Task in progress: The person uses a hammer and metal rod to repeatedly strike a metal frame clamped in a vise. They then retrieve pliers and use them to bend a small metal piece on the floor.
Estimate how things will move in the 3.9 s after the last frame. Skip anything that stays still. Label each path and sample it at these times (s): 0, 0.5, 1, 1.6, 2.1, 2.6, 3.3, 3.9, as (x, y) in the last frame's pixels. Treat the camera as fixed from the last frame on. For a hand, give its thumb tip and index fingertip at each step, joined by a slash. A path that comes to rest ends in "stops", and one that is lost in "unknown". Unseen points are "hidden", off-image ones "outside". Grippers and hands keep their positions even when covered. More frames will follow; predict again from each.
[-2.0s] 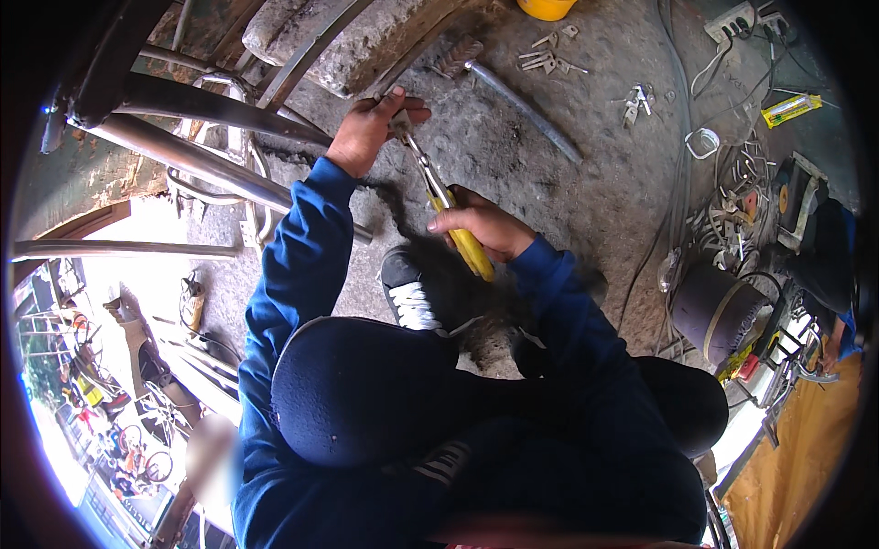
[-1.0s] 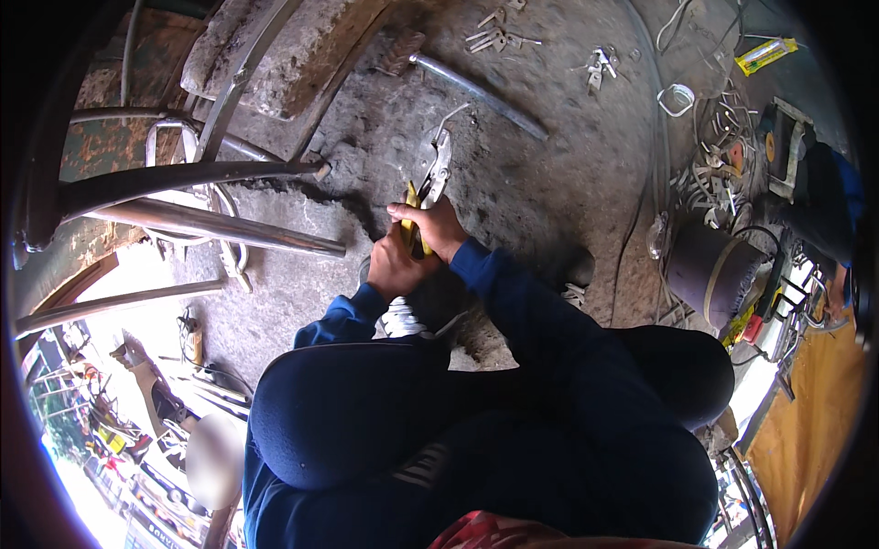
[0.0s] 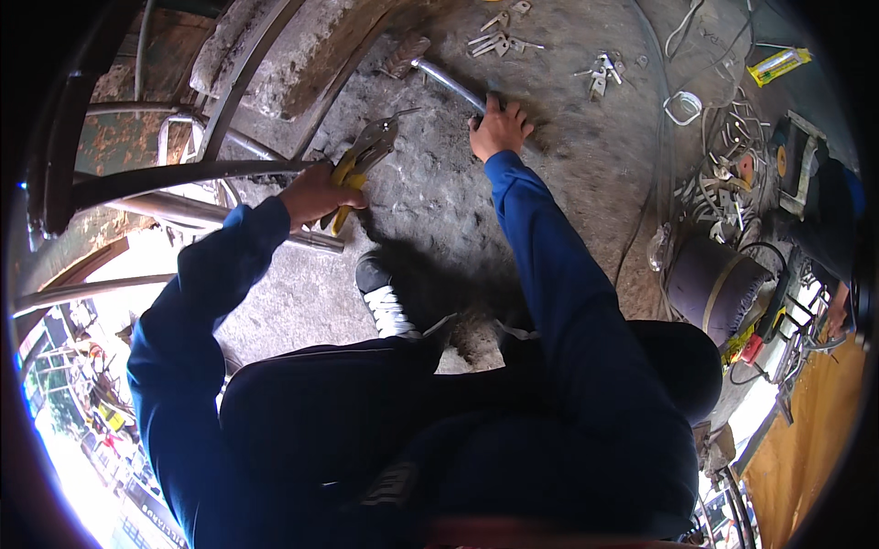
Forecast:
yellow-handled locking pliers: (353, 167) (397, 150) (397, 153) (405, 167) (409, 169) (408, 168) (416, 170) (416, 168)
metal-handled hammer: (453, 85) (448, 102) (480, 110) (467, 111) (467, 95) (454, 108) (475, 107) (462, 101)
small curved metal piece: (408, 111) (425, 101) (423, 101) (420, 112) stops
left hand: (363, 200)/(346, 196) (407, 180)/(389, 172) (414, 177)/(389, 182) (422, 189)/(393, 191) (425, 193)/(398, 192) (421, 195)/(391, 189) (437, 194)/(406, 197) (438, 190)/(405, 190)
right hand: (478, 124)/(492, 101) (458, 144)/(474, 157) (485, 142)/(497, 165) (474, 137)/(485, 159) (477, 119)/(488, 141) (462, 123)/(485, 139) (486, 134)/(486, 126) (459, 126)/(472, 134)

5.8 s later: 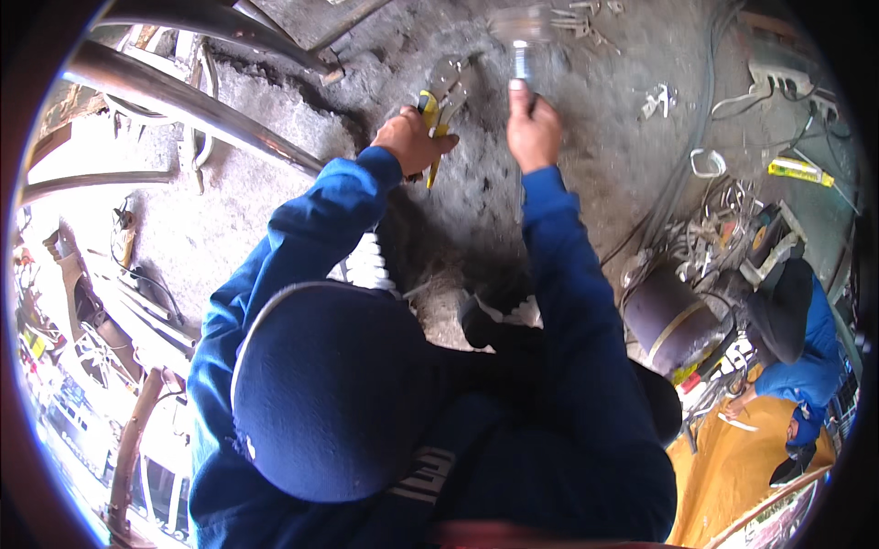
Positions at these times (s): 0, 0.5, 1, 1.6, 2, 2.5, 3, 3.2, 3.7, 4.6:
yellow-handled locking pliers: (438, 110) (437, 108) (436, 103) (385, 94) (392, 104) (375, 115) (410, 126) (403, 132) (408, 125) (385, 185)
metal-handled hammer: (522, 69) (520, 77) (538, 77) (557, 120) (552, 119) (522, 117) (522, 120) (520, 127) (524, 114) (524, 114)
small curved metal piece: (467, 62) (466, 61) (475, 54) (474, 30) (475, 53) (447, 32) (488, 53) (464, 42) (454, 40) (443, 124)
left hand: (454, 138)/(410, 122) (458, 138)/(409, 128) (454, 136)/(418, 124) (394, 99)/(382, 115) (380, 110)/(378, 128) (358, 124)/(373, 140) (394, 162)/(398, 148) (395, 167)/(400, 157) (407, 169)/(408, 156) (379, 220)/(376, 211)
right hand: (522, 75)/(517, 102) (508, 84)/(519, 111) (518, 90)/(520, 111) (529, 137)/(541, 144) (524, 136)/(533, 145) (496, 144)/(520, 135) (506, 125)/(541, 115) (514, 128)/(539, 118) (459, 143)/(468, 137) (672, 107)/(680, 107)

